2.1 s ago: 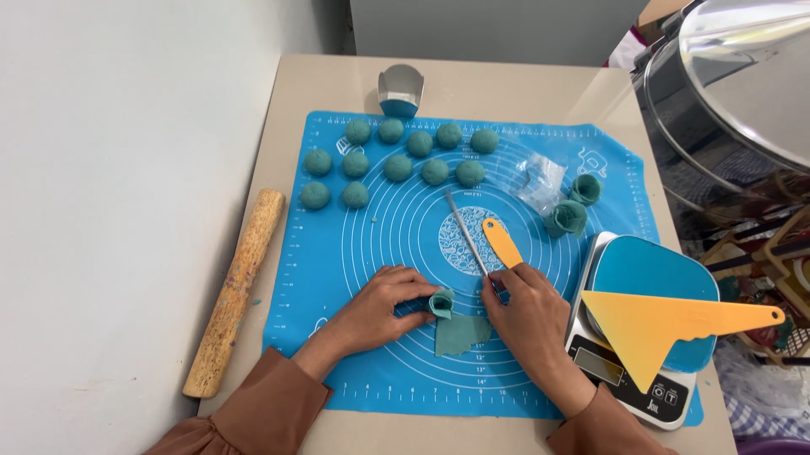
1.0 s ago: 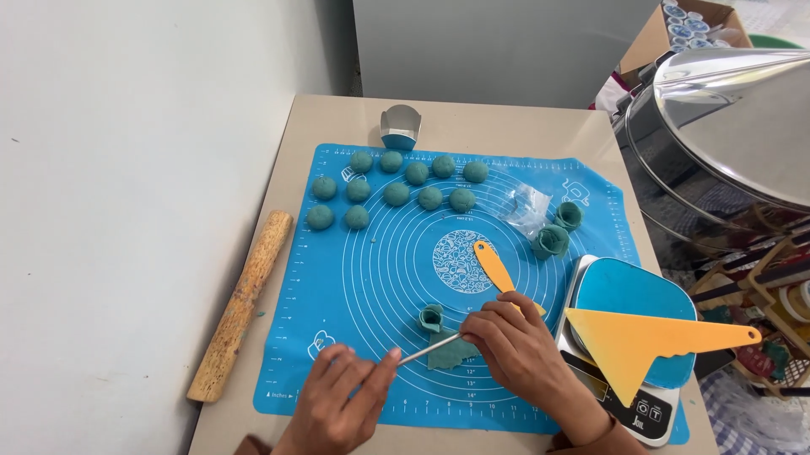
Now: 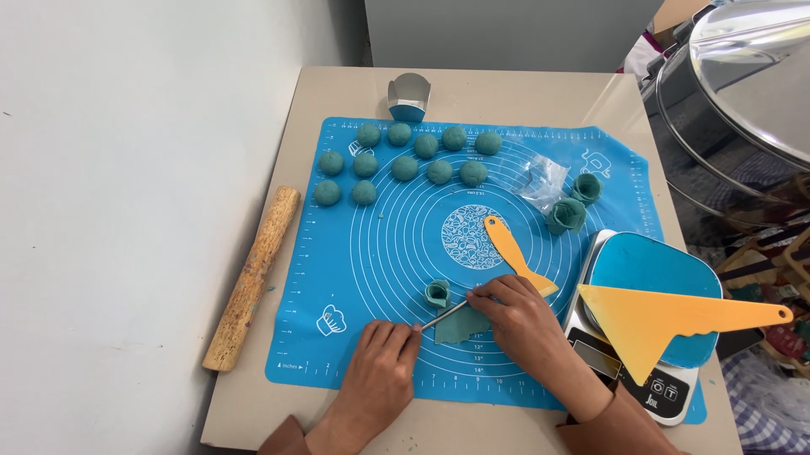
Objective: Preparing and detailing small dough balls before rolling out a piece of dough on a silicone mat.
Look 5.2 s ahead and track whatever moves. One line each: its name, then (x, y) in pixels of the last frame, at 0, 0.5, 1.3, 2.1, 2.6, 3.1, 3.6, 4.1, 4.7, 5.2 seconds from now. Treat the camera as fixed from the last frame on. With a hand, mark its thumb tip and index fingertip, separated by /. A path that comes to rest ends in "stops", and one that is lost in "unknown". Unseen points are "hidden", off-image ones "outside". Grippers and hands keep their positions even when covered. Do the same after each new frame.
thin metal sculpting tool: (454, 310) (464, 313) (475, 339) (391, 238) (384, 241) stops
left hand: (412, 348)/(421, 326) (420, 363)/(426, 332) (431, 384)/(433, 367) (358, 262)/(367, 247) (434, 348)/(447, 341) (441, 345)/(447, 338) (438, 321)/(442, 325) (438, 345)/(452, 319) (430, 323)/(430, 313) (435, 327)/(433, 311)
right hand: (485, 309)/(465, 295) (503, 327)/(465, 302) (510, 358)/(484, 329) (465, 307)/(437, 293) (447, 313)/(439, 297) (464, 306)/(443, 296) (431, 351)/(439, 300) (451, 331)/(441, 299) (450, 329)/(440, 299) (453, 325)/(443, 298)

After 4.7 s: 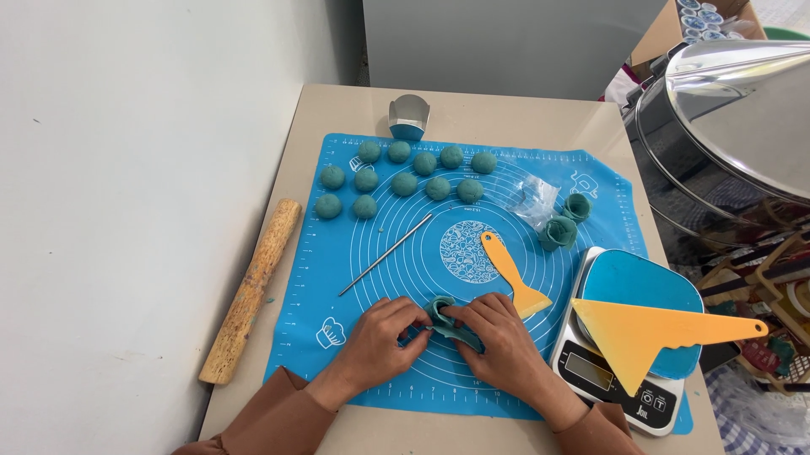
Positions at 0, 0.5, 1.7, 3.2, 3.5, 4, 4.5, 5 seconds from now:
left hand: (432, 335)/(432, 325) (436, 339)/(435, 323) (422, 319)/(437, 293) (424, 322)/(442, 297) (424, 323)/(444, 299) (424, 324)/(443, 297) (429, 325)/(444, 294) (428, 318)/(441, 295)
right hand: (450, 341)/(442, 312) (453, 337)/(444, 311) (464, 336)/(444, 313) (467, 314)/(461, 306) (466, 312)/(460, 302) (463, 315)/(461, 301) (458, 330)/(449, 306) (453, 326)/(454, 320)

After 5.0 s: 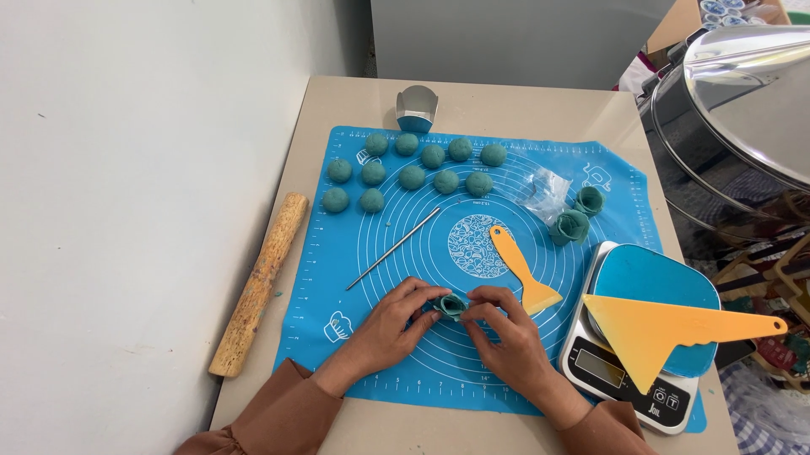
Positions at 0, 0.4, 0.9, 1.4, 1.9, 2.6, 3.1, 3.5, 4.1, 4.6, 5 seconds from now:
left hand: (437, 314)/(451, 290) (438, 315)/(453, 291) (437, 316)/(452, 290) (437, 316)/(452, 290) (437, 317)/(451, 290) (435, 312)/(451, 287) (433, 312)/(448, 300) (432, 316)/(446, 303) (432, 315)/(448, 304) (412, 292)/(419, 266) (367, 279)/(362, 280)
right hand: (463, 322)/(463, 316) (460, 318)/(460, 311) (465, 317)/(461, 293) (468, 314)/(465, 297) (468, 312)/(462, 289) (446, 331)/(451, 307) (455, 326)/(452, 306) (457, 327)/(453, 310) (457, 327)/(453, 312) (454, 328)/(452, 310) (449, 330)/(450, 308)

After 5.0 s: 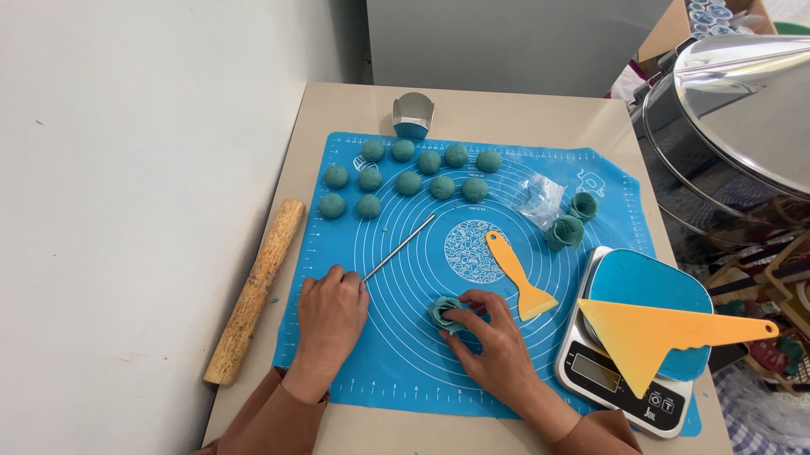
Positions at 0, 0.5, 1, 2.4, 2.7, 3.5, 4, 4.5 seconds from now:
thin metal sculpting tool: (389, 257) (350, 321) (362, 328) (367, 333) (363, 332) (371, 340) (375, 346) (380, 345)
left hand: (362, 284)/(357, 285) (418, 314)/(411, 312) (430, 318)/(425, 319) (429, 321)/(425, 325) (426, 323)/(421, 328) (430, 330)/(420, 335) stops

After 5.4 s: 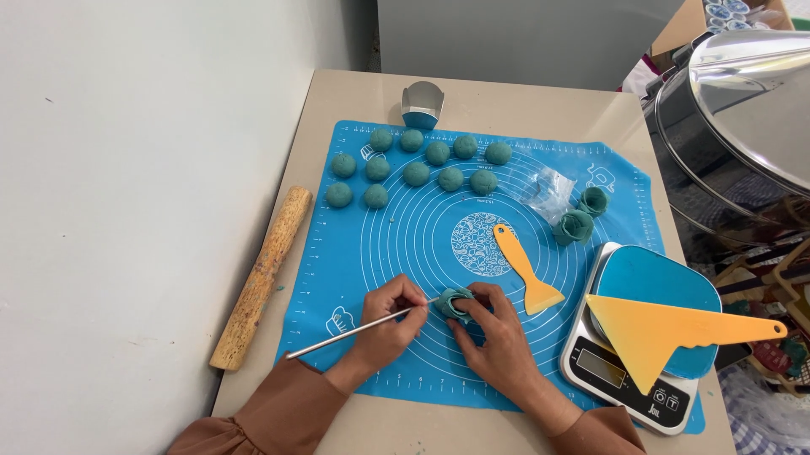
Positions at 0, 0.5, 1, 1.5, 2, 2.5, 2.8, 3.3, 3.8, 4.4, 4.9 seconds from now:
thin metal sculpting tool: (363, 327) (363, 315) (375, 321) (385, 329) (386, 334) stops
left hand: (429, 305)/(425, 309) (423, 296)/(436, 294) (436, 311)/(433, 306) (442, 320)/(439, 318) stops
right hand: (450, 323)/(452, 305) (458, 323)/(456, 308) (458, 327)/(462, 313) (458, 326)/(461, 314) stops

